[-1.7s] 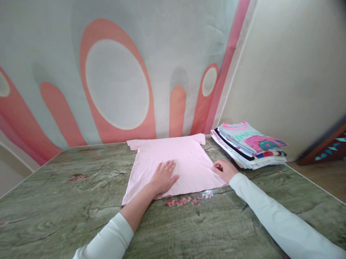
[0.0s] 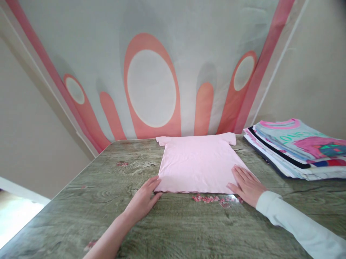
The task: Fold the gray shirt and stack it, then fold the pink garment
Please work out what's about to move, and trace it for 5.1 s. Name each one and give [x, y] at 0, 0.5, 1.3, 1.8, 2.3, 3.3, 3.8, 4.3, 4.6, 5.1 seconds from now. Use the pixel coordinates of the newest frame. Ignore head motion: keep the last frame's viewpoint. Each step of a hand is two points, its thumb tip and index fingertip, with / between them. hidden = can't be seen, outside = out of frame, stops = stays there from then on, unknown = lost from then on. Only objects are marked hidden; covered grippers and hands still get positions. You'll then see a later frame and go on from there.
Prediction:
light pink T-shirt: [199, 160] [200, 160] [199, 165] [198, 164] [198, 164] [199, 166] [201, 168] [205, 176] stops
left hand: [160, 193]/[163, 182] [155, 190]/[158, 191] [162, 196]/[160, 204] [191, 171]/[189, 159] [186, 174]/[182, 161] [167, 193]/[166, 175] [166, 195]/[165, 182] [173, 180]/[172, 167] [173, 183]/[172, 169] [173, 183]/[172, 169]
right hand: [229, 185]/[232, 169] [230, 186]/[232, 170] [235, 196]/[233, 179] [197, 173]/[196, 161] [210, 167]/[215, 156] [245, 184]/[246, 171] [247, 195]/[243, 178] [267, 216]/[255, 194] [215, 187]/[206, 176] [171, 156]/[171, 149]

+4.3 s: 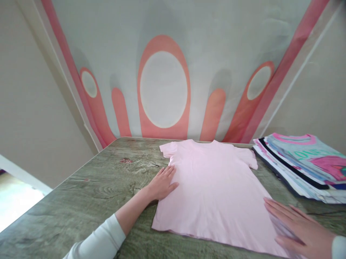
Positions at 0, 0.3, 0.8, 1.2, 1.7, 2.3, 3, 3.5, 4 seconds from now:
light pink T-shirt: [211, 183] [210, 183] [210, 183] [208, 178] [204, 174] stops
left hand: [178, 183]/[177, 169] [178, 186]/[177, 172] [178, 187]/[177, 172] [178, 171]/[180, 166] [183, 162]/[179, 154] [183, 162]/[179, 154] [182, 163]/[178, 154] [182, 163]/[179, 154] [172, 158]/[169, 148]
right hand: [277, 235]/[264, 209] [221, 196]/[212, 183] [177, 158]/[177, 151] [179, 155]/[181, 148] [181, 150]/[181, 144] [184, 146]/[185, 141] [216, 145]/[219, 141] [224, 145]/[228, 141] [195, 152]/[196, 146]

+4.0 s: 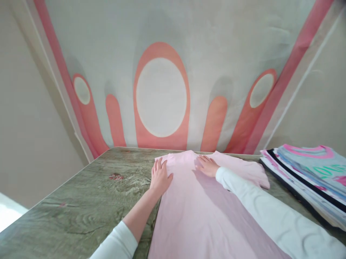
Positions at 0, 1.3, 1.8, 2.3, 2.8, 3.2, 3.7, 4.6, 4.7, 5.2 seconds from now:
light pink T-shirt: [209, 199] [200, 192] [203, 188] [213, 192] [216, 195] [217, 196] [219, 199] [218, 195] stops
left hand: [170, 174]/[167, 162] [164, 193]/[157, 196] [165, 201]/[169, 182] [206, 216]/[205, 186] [212, 212]/[213, 199] [202, 196]/[199, 181] [201, 197]/[201, 184] [191, 159]/[188, 153] [190, 158]/[188, 153] [191, 161]/[192, 156]
right hand: [197, 166]/[198, 158] [164, 160]/[157, 154] [171, 150]/[171, 148] [199, 151]/[198, 148] [204, 158]/[200, 153] [203, 153]/[202, 155] [208, 157]/[211, 151] [208, 175]/[204, 176] [208, 175]/[205, 178] [211, 158]/[211, 156]

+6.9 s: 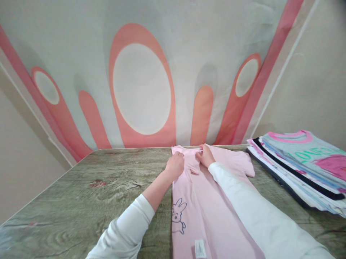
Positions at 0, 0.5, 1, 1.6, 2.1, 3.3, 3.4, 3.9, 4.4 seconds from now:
light pink T-shirt: [207, 194] [207, 207] [201, 211] [200, 208] stops
left hand: [182, 159]/[184, 157] [182, 192]/[178, 175] [175, 195]/[176, 180] [176, 196]/[181, 183] stops
right hand: [198, 152]/[199, 147] [201, 192]/[193, 180] [182, 188]/[182, 185] [190, 183]/[185, 182] [189, 158]/[191, 160] [192, 181]/[188, 173] [189, 184]/[187, 174] [187, 183]/[187, 179] [189, 178]/[192, 182]

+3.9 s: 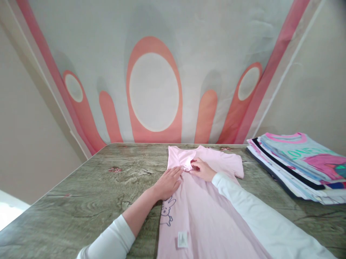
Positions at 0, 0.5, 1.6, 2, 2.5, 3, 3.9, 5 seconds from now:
left hand: [181, 181]/[185, 170] [181, 181]/[186, 171] [180, 182]/[186, 173] [169, 159]/[172, 155] [170, 146]/[168, 145] [170, 147]/[170, 143] [187, 164]/[186, 161] [186, 166]/[190, 162]
right hand: [191, 173]/[190, 169] [193, 168]/[195, 172] [193, 150]/[194, 150] [193, 153]/[192, 150] [193, 152]/[193, 149] [195, 151]/[195, 148] stops

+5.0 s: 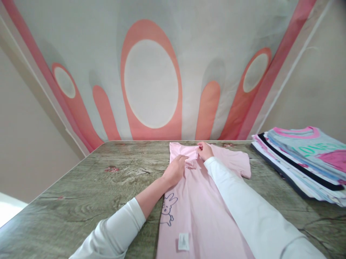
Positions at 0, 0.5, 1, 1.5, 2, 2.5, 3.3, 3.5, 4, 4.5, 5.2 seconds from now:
left hand: [186, 165]/[191, 160] [186, 186]/[191, 172] [182, 183]/[185, 170] [177, 176]/[179, 165] [177, 175]/[178, 164] [192, 166]/[195, 160] [189, 159]/[190, 153] stops
right hand: [198, 149]/[197, 145] [199, 148]/[199, 144] [194, 181]/[187, 176] [191, 190]/[182, 188] [193, 202]/[181, 203] [191, 200]/[182, 205] [197, 241]/[181, 229] [200, 248]/[187, 209] [199, 258]/[185, 212] outside/[184, 237] [217, 194]/[212, 175]

